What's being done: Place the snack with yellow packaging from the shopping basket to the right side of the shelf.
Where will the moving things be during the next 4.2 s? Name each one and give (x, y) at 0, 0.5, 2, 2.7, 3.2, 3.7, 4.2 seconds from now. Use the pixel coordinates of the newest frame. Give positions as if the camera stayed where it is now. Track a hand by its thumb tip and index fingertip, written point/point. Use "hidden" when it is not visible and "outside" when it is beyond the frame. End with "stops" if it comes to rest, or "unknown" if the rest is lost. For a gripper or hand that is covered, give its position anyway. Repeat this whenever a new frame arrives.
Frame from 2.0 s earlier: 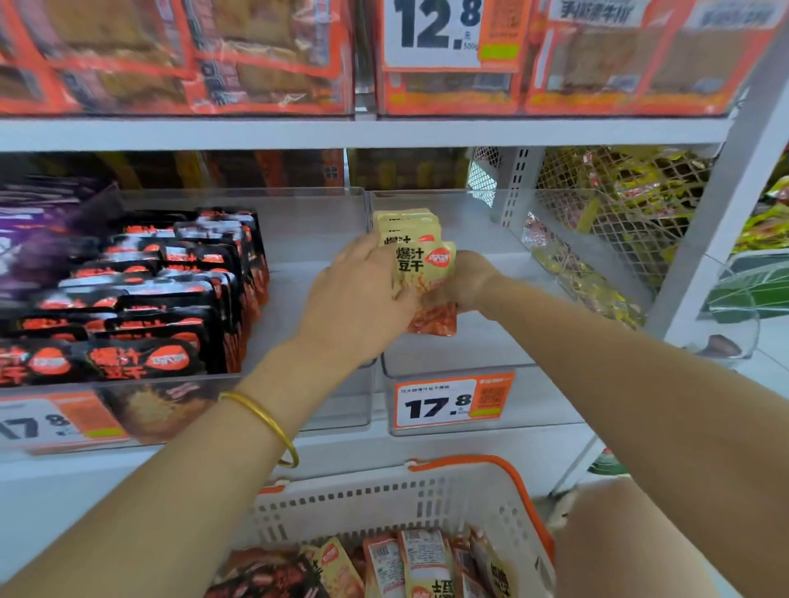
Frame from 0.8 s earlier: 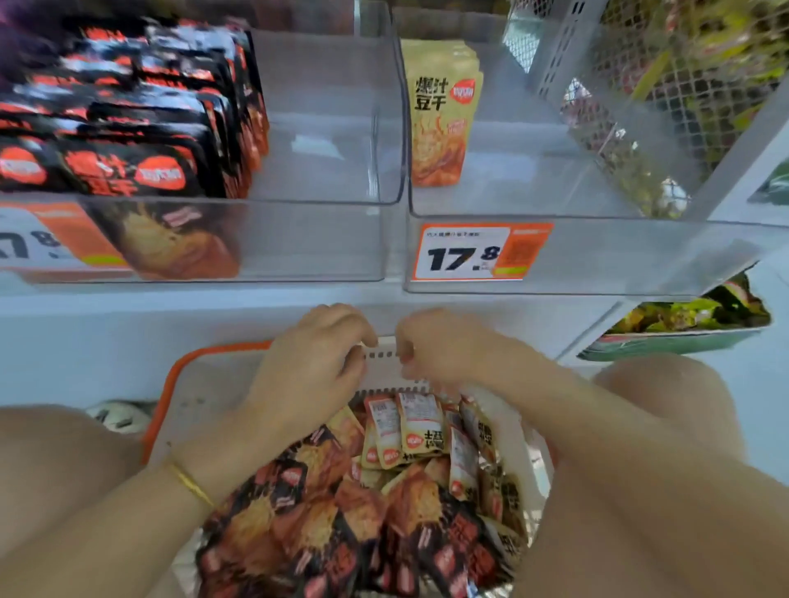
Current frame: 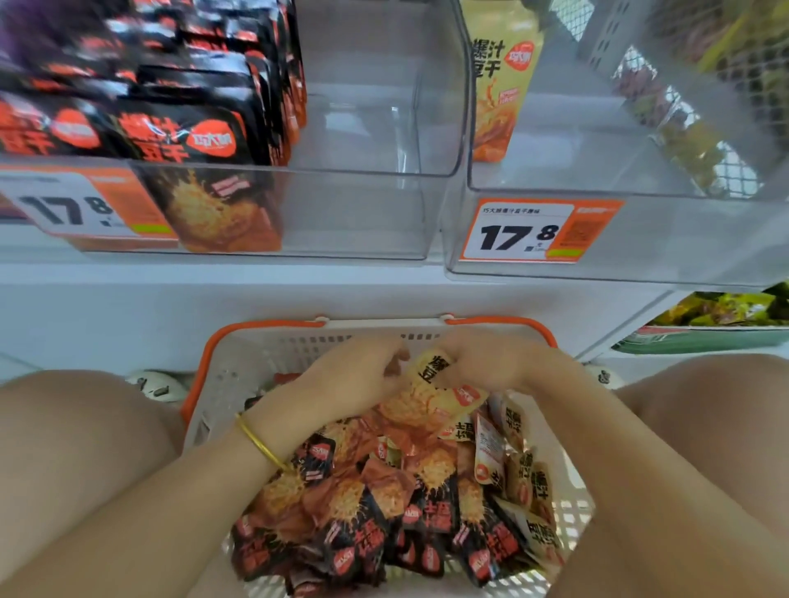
yellow dried tofu snack packet: (429, 397) (574, 209) (501, 92) stops
yellow dried tofu snack packet: hidden hidden hidden hidden hidden (451, 367) (552, 83)
left hand: (409, 376)/(409, 360) (477, 200)/(496, 195) (512, 93)/(502, 4) (423, 350)/(436, 341) (445, 388)/(437, 362) (442, 331)/(454, 312) (522, 98)/(497, 14)
right hand: (433, 376)/(439, 380) (562, 239)/(558, 206) (486, 132)/(526, 129) (491, 395)/(493, 392) (473, 358)/(468, 358) (473, 318)/(463, 332) (551, 115)/(546, 85)

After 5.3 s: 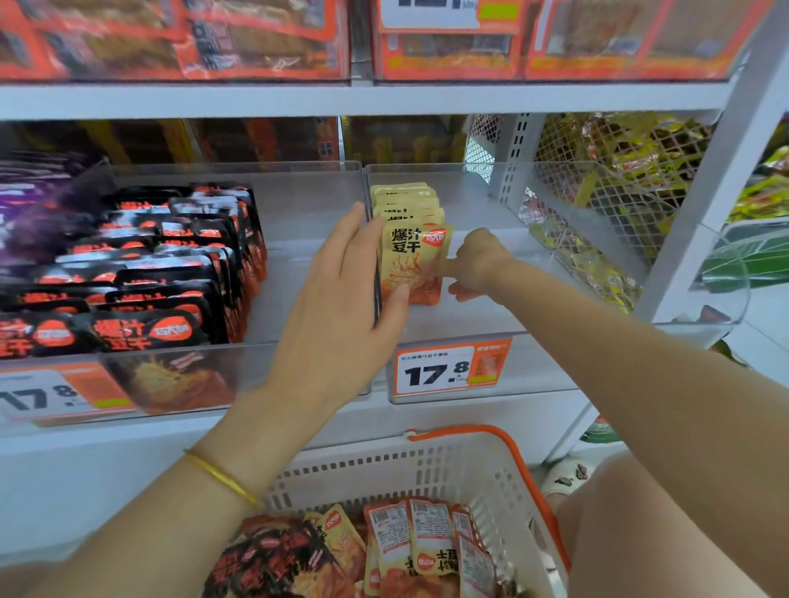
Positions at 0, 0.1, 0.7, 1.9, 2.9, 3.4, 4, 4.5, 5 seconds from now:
yellow dried tofu snack packet: hidden hidden hidden (421, 408) (417, 266) (416, 268) stops
yellow dried tofu snack packet: (432, 539) (432, 539) (432, 539) (432, 539) (432, 539) (432, 539) (432, 539) (429, 522) (412, 517)
left hand: (404, 278)/(379, 213) (394, 306)/(387, 251) (355, 487)/(366, 468) (367, 419)/(357, 408) (412, 295)/(399, 233) (415, 294)/(399, 227) (352, 492)/(368, 477) (352, 495)/(365, 483) (401, 513)/(388, 507)
right hand: (416, 264)/(452, 266) (424, 260)/(460, 254) (436, 572)/(466, 522) (526, 360)/(425, 366) (413, 282)/(432, 286) (414, 267)/(445, 272) (403, 508)/(409, 496) (426, 554)/(422, 539) (415, 463)/(414, 447)

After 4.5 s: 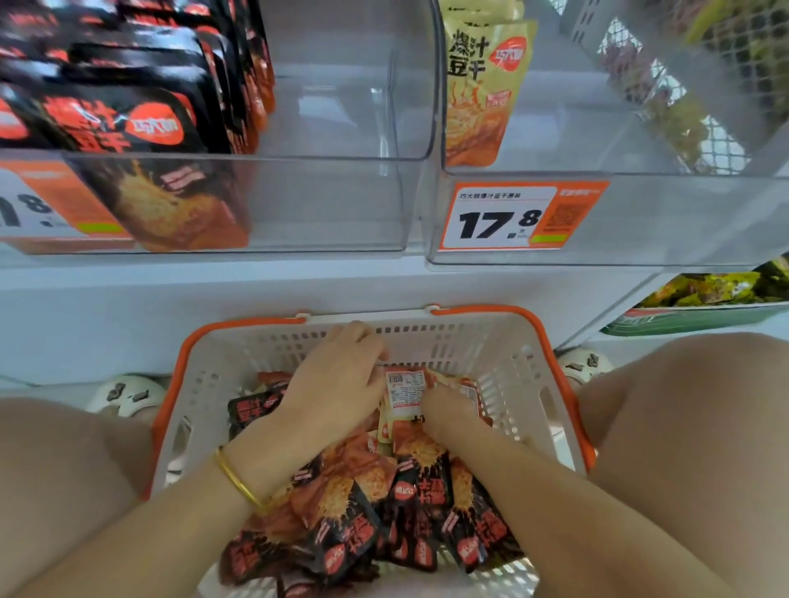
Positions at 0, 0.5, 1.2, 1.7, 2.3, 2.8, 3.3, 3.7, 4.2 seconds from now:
yellow dried tofu snack packet: (441, 390) (448, 378) (503, 103) (487, 87) (484, 89) (488, 89) (485, 98) stops
yellow dried tofu snack packet: (404, 397) (404, 397) (404, 397) (404, 397) (404, 397) (404, 397) (404, 397) (404, 397) (422, 384)
left hand: (376, 356)/(389, 347) (436, 374)/(421, 367) (482, 113)/(460, 33) (474, 120)/(457, 47) (480, 113)/(466, 37) (476, 114)/(465, 45) (402, 325)/(415, 309) (371, 369)/(375, 354) (423, 420)/(403, 369)
right hand: (437, 415)/(433, 403) (458, 325)/(458, 309) (483, 155)/(498, 142) (465, 124)/(490, 133) (469, 68)/(469, 119) (480, 73)/(499, 109) (455, 294)/(456, 275) (415, 408)/(426, 385) (441, 371)/(443, 367)

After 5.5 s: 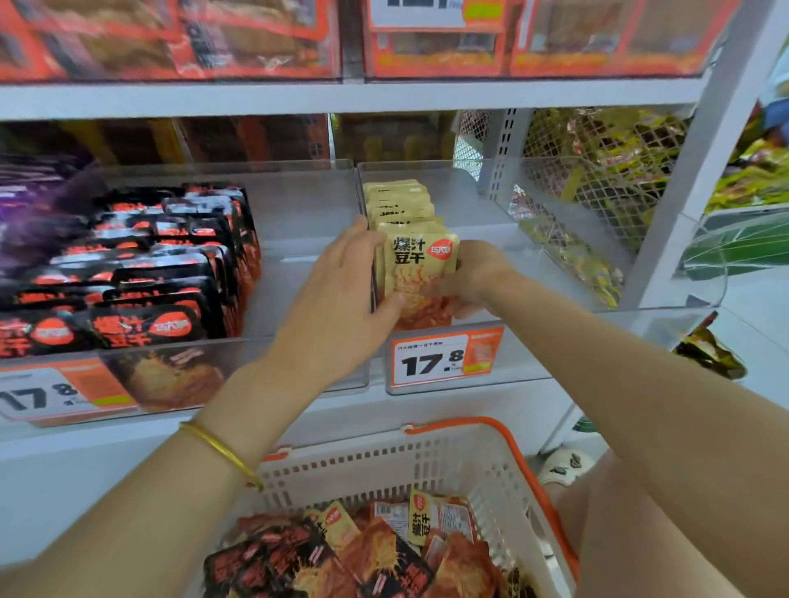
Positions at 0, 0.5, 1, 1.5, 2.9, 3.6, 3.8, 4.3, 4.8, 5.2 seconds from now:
yellow dried tofu snack packet: hidden hidden hidden hidden (413, 459) (420, 279) (412, 282) stops
left hand: (399, 291)/(385, 228) (404, 286)/(389, 222) (405, 284)/(386, 221) (370, 477)/(386, 449) (398, 442)/(385, 422) (410, 297)/(381, 222) (408, 296)/(381, 221) (412, 299)/(385, 220) (387, 423)/(399, 387) (365, 484)/(377, 467)
right hand: (417, 293)/(433, 282) (416, 266)/(436, 279) (413, 282)/(439, 280) (429, 492)/(425, 487) (411, 465)/(398, 449) (415, 307)/(427, 284) (408, 303)/(420, 281) (402, 292)/(446, 262) (433, 368)/(446, 352) (434, 564)/(445, 554)

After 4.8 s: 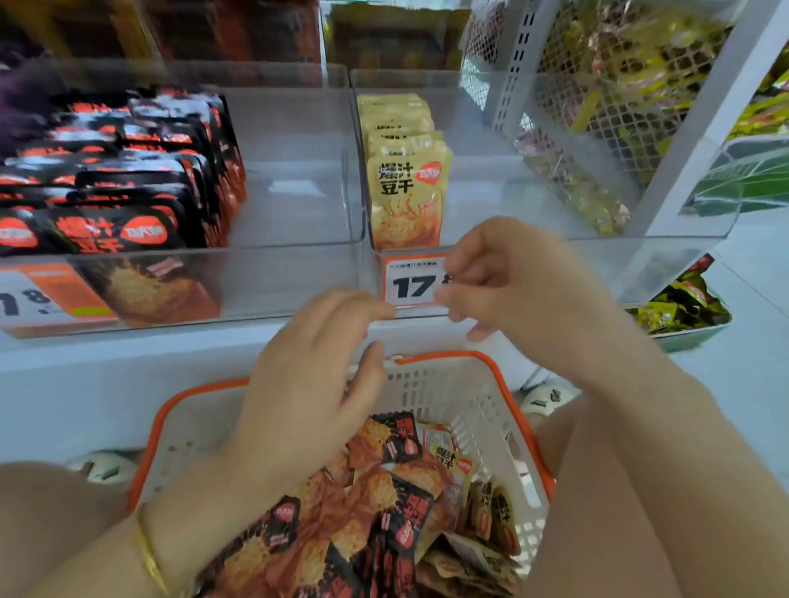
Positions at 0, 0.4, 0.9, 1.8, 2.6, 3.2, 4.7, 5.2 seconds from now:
yellow dried tofu snack packet: hidden hidden (408, 442) (459, 136) (412, 203) (410, 205) (410, 205) hidden
yellow dried tofu snack packet: hidden hidden hidden (441, 461) (441, 461) (441, 461) (406, 379) (428, 194)
left hand: (376, 338)/(390, 305) (354, 405)/(366, 391) (356, 438)/(349, 434) (382, 175)/(366, 129) (396, 215)/(371, 133) (383, 343)/(401, 302) (392, 364)/(391, 320) (398, 232)/(376, 146)
right hand: (426, 285)/(441, 268) (418, 481)/(428, 474) (417, 423)/(426, 409) (459, 168)/(458, 144) (410, 240)/(423, 221) (419, 310)/(438, 290) (408, 377)/(388, 354) (427, 223)/(429, 193)

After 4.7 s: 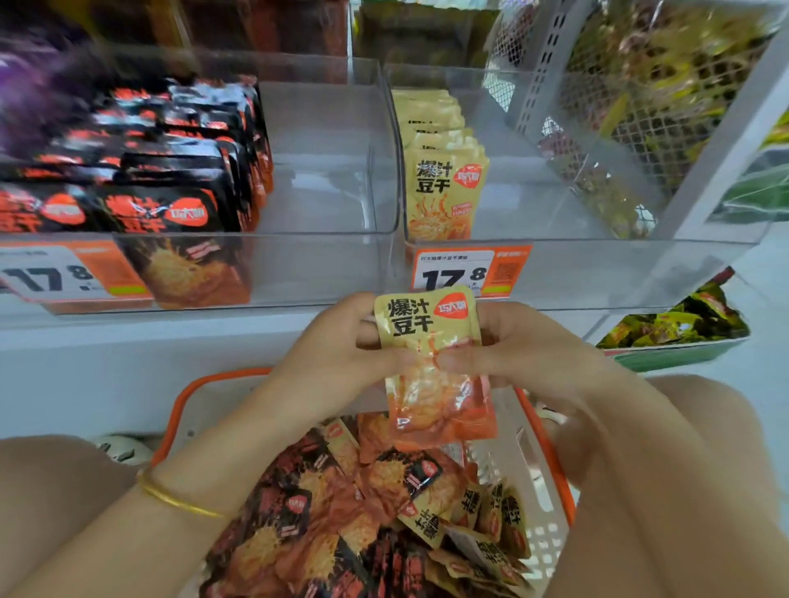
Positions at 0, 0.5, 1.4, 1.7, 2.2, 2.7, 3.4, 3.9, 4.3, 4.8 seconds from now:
yellow dried tofu snack packet: (434, 367) (461, 188) (440, 200) (440, 200) (440, 200) (440, 200) (440, 200) hidden hidden hidden
yellow dried tofu snack packet: (432, 508) (432, 508) (432, 508) (432, 508) (433, 491) (404, 411) (520, 116) (449, 193) (445, 211) (449, 218)
left hand: (420, 352)/(420, 310) (430, 224)/(412, 138) (413, 229)/(416, 174) (389, 396)/(409, 368) (381, 413)/(394, 395) (385, 414)/(375, 400) (428, 194)/(405, 130) (447, 229)/(412, 130) (447, 227)/(416, 125) (414, 340)/(421, 312)
right hand: (436, 366)/(416, 343) (456, 217)/(460, 188) (485, 189)/(531, 166) (438, 394)/(439, 400) (434, 452)/(443, 440) (444, 401)/(447, 387) (506, 145)/(511, 123) (449, 226)/(468, 213) (448, 229)/(489, 195) (435, 311)/(450, 295)

